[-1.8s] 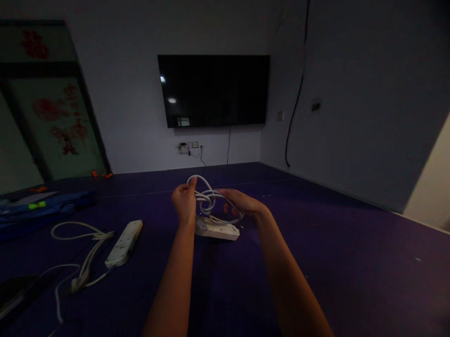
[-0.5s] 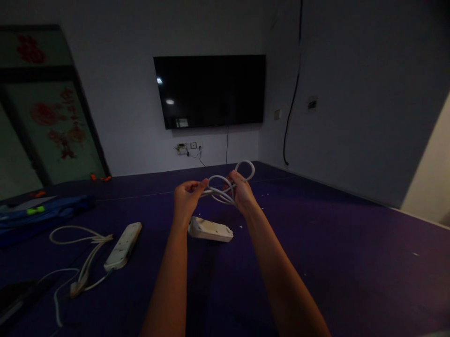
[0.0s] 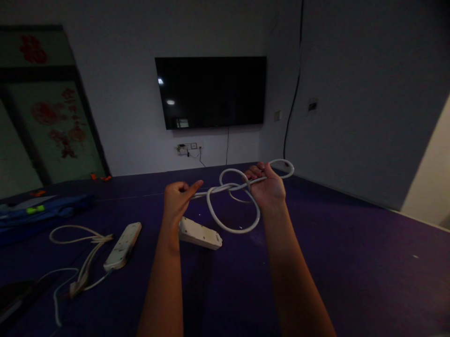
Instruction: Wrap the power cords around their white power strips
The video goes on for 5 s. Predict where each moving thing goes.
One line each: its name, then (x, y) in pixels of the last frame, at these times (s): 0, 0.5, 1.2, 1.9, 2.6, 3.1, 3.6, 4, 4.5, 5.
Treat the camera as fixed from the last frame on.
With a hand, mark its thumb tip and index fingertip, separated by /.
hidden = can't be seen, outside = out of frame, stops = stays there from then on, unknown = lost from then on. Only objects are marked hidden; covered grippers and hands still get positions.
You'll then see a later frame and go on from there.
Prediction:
white power strip with cord: (200, 235) (197, 236) (196, 238) (203, 242) stops
left hand: (202, 182)/(189, 198) (202, 181)/(188, 199) (191, 186)/(180, 203) (193, 200)/(183, 212) (198, 215)/(192, 221) (199, 238)/(205, 188) (206, 240)/(210, 188) (215, 205)/(208, 210) (208, 196)/(200, 208) (199, 188)/(196, 204)
right hand: (265, 160)/(264, 170) (278, 166)/(278, 173) (294, 171)/(293, 179) (273, 173)/(272, 177) (249, 166)/(248, 175) (247, 167)/(245, 175) (254, 168)/(250, 178) (233, 168)/(233, 178) (216, 194)/(216, 177) (217, 201)/(213, 183)

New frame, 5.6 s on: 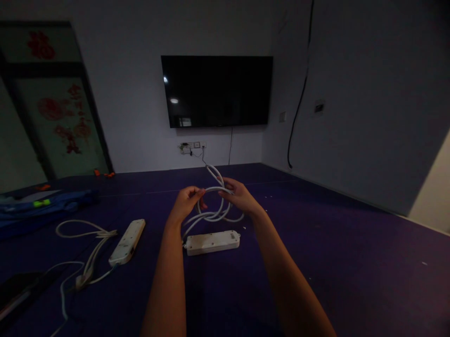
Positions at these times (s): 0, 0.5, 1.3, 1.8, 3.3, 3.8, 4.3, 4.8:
left hand: (207, 190)/(203, 197) (215, 192)/(212, 192) (204, 183)/(212, 183) (197, 180)/(202, 185) (180, 174)/(184, 181) (191, 177)/(194, 181) (187, 177)/(191, 182) (176, 172)/(181, 177)
right hand: (219, 195)/(216, 180) (215, 193)/(216, 177) (212, 195)/(207, 177) (219, 188)/(220, 184) (225, 189)/(231, 193) (212, 191)/(212, 191) (203, 211)/(205, 205) unknown

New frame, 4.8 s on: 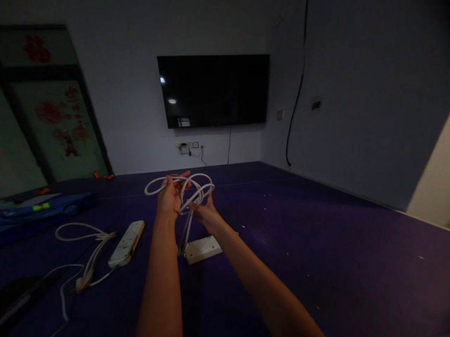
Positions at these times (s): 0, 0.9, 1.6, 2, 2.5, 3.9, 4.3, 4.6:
left hand: (173, 172)/(178, 177) (187, 192)/(174, 179) (153, 178)/(140, 176) (169, 183)/(157, 177) (179, 186)/(166, 172) (169, 187)/(155, 174) (175, 190)/(165, 175) (164, 181)/(163, 183)

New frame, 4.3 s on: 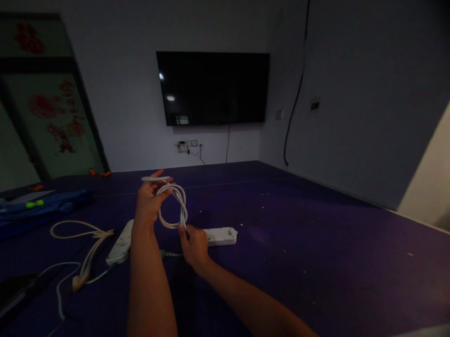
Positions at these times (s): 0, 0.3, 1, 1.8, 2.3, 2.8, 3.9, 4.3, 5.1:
left hand: (176, 187)/(165, 172) (164, 178)/(164, 180) (109, 181)/(109, 182) (178, 189)/(176, 193) (179, 198)/(175, 203) (191, 217)/(185, 214) (186, 213)/(177, 206) (179, 217)/(176, 210) (172, 233)/(160, 240)
right hand: (180, 225)/(183, 240) (181, 225)/(184, 239) (175, 234)/(182, 245) (210, 203)/(201, 213) (207, 206)/(203, 217) (207, 225)/(214, 229) (206, 212)/(204, 220) (208, 206)/(200, 219) (202, 261)/(190, 233)

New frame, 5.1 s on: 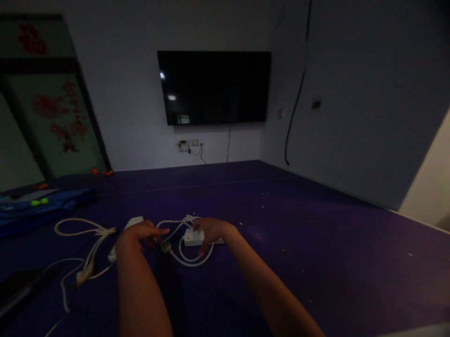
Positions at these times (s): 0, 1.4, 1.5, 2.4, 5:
white power strip with cord: (208, 236) (176, 241) (175, 233) (180, 247) (141, 229)
right hand: (201, 259)/(190, 232) (178, 217)/(181, 216) (180, 212)/(184, 211) (179, 223)/(183, 219) (169, 219)/(173, 208)

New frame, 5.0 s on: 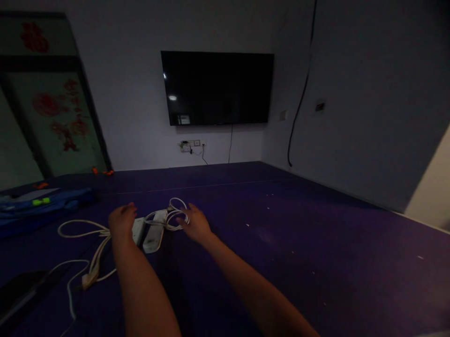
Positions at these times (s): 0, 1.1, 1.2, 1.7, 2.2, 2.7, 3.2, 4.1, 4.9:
white power strip with cord: (155, 231) (168, 230) stops
right hand: (178, 220)/(180, 209) (256, 164)/(228, 156) (244, 180)/(210, 179) (246, 182)/(209, 197) (241, 174)/(210, 191) (264, 166)/(225, 174) (262, 166)/(221, 179) (243, 171)/(216, 187) (276, 159)/(272, 179)

